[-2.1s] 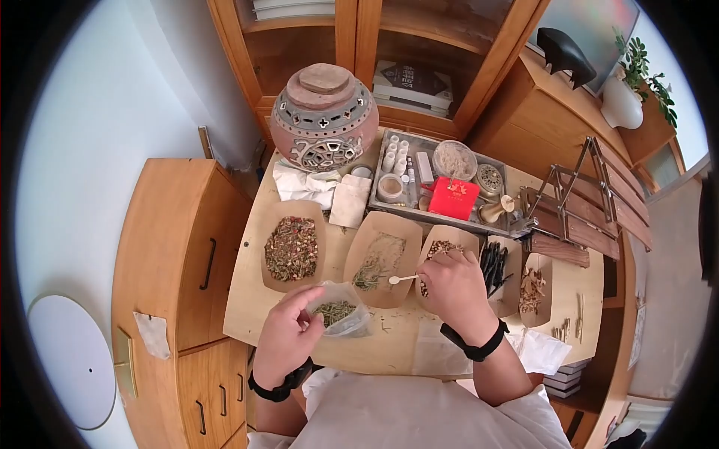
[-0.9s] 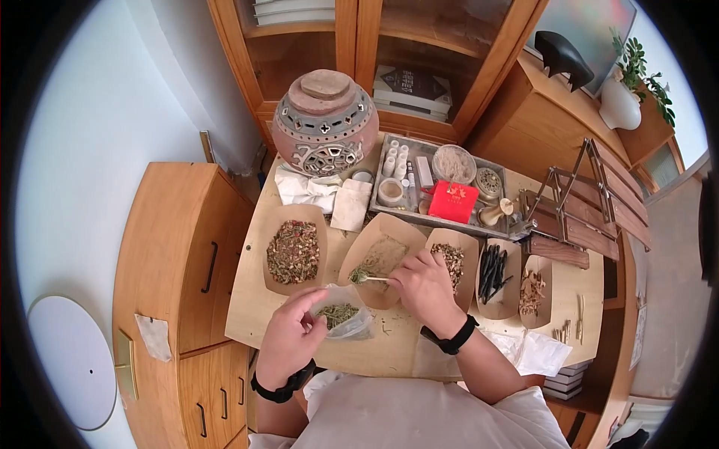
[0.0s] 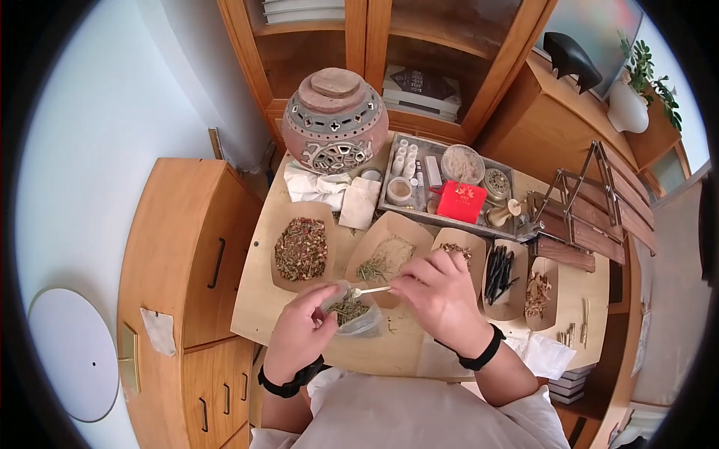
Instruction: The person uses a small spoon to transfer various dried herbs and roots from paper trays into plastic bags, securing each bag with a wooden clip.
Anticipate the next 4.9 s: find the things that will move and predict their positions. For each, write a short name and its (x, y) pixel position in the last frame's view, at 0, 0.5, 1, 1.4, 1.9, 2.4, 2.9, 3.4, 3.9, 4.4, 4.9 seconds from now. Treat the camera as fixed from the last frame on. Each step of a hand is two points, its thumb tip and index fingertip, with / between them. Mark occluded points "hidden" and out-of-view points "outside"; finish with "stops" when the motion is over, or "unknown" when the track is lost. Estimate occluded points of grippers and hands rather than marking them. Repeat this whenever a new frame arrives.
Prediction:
small white spoon: (370, 291) (403, 257) (387, 259) (378, 268) (374, 270) (382, 257) (377, 264) (376, 273) (375, 268) (412, 259) (378, 262)
right hand: (399, 290)/(400, 284) (429, 260)/(425, 259) (409, 252)/(410, 254) (394, 260)/(394, 263) (392, 260)/(390, 264) (414, 262)/(405, 258) (399, 256)/(397, 257) (393, 265)/(393, 270) (397, 263)/(394, 266) (433, 255)/(430, 254) (402, 261)/(397, 259)

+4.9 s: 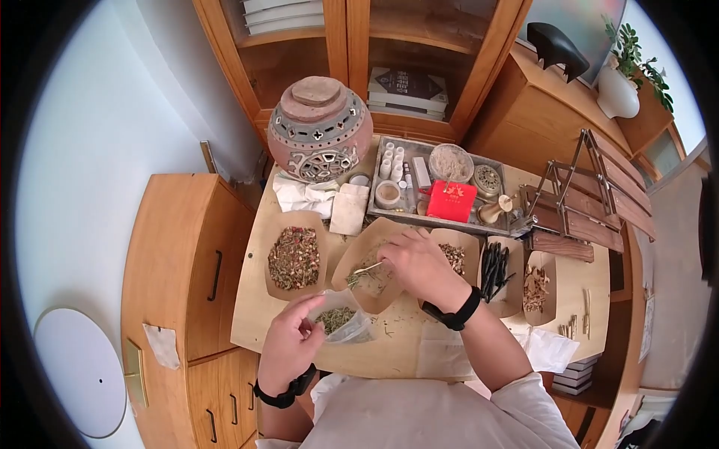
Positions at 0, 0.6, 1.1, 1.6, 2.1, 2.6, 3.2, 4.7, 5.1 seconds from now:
small white spoon: (370, 267) (391, 274) (394, 275) (404, 250) (414, 240) (392, 262) (393, 255) (394, 252) (381, 274)
clear plastic bag of green herbs: (342, 319) (341, 318) (343, 320) (344, 320) (343, 321) (358, 322) stops
left hand: (320, 327)/(323, 298) (319, 329)/(322, 298) (321, 328)/(324, 299) (324, 327)/(327, 298) (322, 331)/(325, 302) (334, 328)/(339, 299) stops
right hand: (393, 265)/(389, 263) (408, 261)/(406, 263) (410, 263)/(406, 262) (428, 263)/(425, 259) (438, 249)/(432, 244) (418, 270)/(409, 262) (410, 259)/(408, 257) (413, 246)/(412, 246) (396, 267)/(397, 268)

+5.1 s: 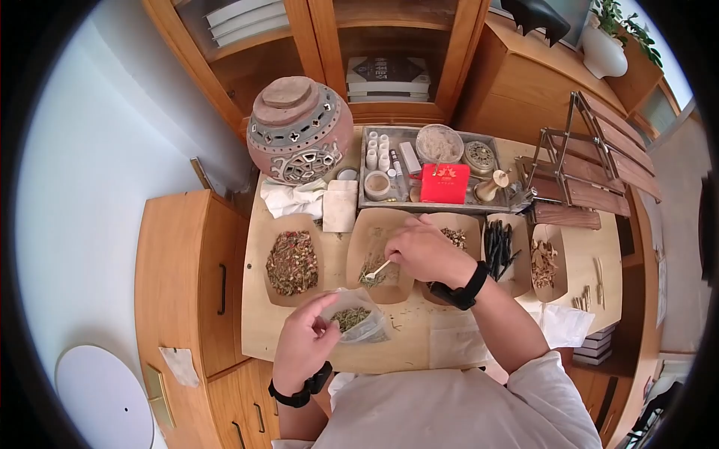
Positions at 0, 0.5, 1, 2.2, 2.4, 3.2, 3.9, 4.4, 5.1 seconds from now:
small white spoon: (380, 268) (374, 272) (364, 288) (377, 263) (397, 251) (375, 273) (360, 283) (374, 263) (372, 271)
right hand: (395, 259)/(396, 260) (391, 261)/(391, 264) (402, 283)/(390, 280) (398, 255)/(394, 256) (414, 245)/(410, 245) (393, 263)/(390, 266) (389, 274)/(385, 273) (392, 251)/(390, 251) (390, 261)/(389, 263)

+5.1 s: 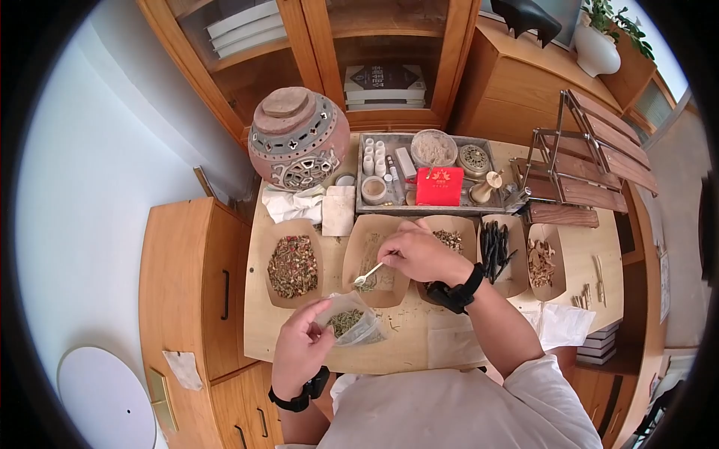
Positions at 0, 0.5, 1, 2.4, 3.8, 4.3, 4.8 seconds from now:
small white spoon: (370, 273) (363, 281) (374, 269) (368, 278) (368, 274) (385, 253) (366, 276)
right hand: (387, 262)/(386, 264) (394, 276)/(384, 274) (400, 260)/(390, 262) (386, 270)/(385, 270) (387, 266)/(382, 266) (403, 249)/(398, 247) (383, 268)/(380, 267)

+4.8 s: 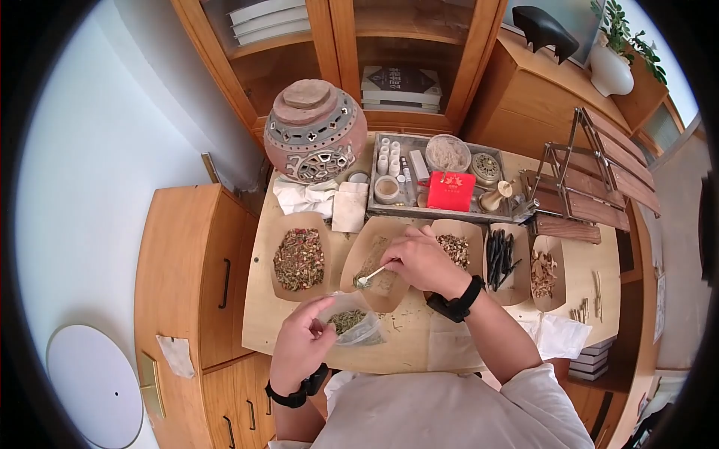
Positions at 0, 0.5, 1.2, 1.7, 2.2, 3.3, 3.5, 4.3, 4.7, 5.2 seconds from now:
small white spoon: (373, 274) (380, 252) (369, 278) (392, 282) (374, 269) (371, 269) (369, 273) (375, 274) (386, 284) (372, 284)
right hand: (391, 267)/(388, 267) (398, 249)/(395, 249) (386, 268)/(384, 268) (406, 266)/(405, 269) (394, 262)/(389, 263) (389, 260)/(388, 261) (388, 265)/(385, 265) (397, 275)/(391, 272) (410, 282)/(408, 282) (393, 290)/(393, 290)

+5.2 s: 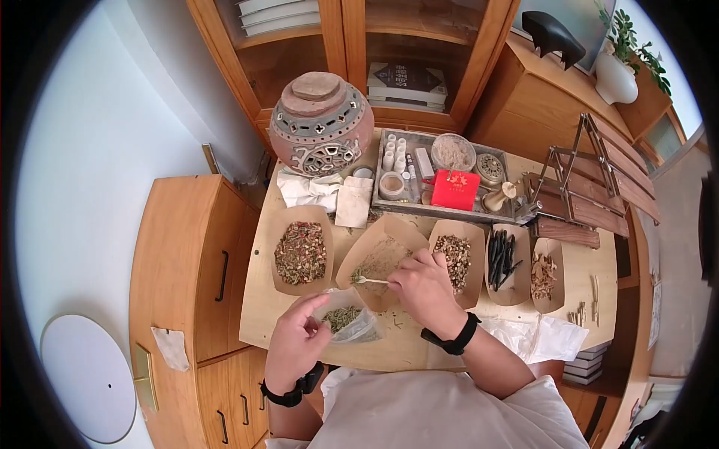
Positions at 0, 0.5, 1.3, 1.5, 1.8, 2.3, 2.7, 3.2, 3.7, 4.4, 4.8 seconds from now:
small white spoon: (374, 281) (370, 276) (416, 236) (420, 226) (397, 262) (403, 272) stops
clear plastic bag of green herbs: (348, 318) (348, 318) (361, 322) (362, 334) (380, 348) (390, 371) (439, 386) (464, 388) (475, 415) (484, 409) (496, 385)
left hand: (326, 328)/(328, 299) (326, 328)/(327, 297) (340, 334)/(339, 302) (343, 350)/(337, 317) (364, 365)/(351, 336) (362, 374)/(353, 346) (422, 369)/(419, 358) (436, 365)/(435, 358) (449, 401)/(456, 394) (462, 393)/(460, 390) (477, 371)/(487, 372)
right hand: (395, 286)/(395, 286) (389, 281)/(390, 279) (437, 244)/(433, 240) (440, 242)/(438, 238) (411, 280)/(413, 272) (425, 367)/(431, 367) (461, 386)/(473, 376) (485, 370)/(480, 362) (502, 398)/(497, 398) (503, 397)/(503, 394) (514, 381)/(517, 376)

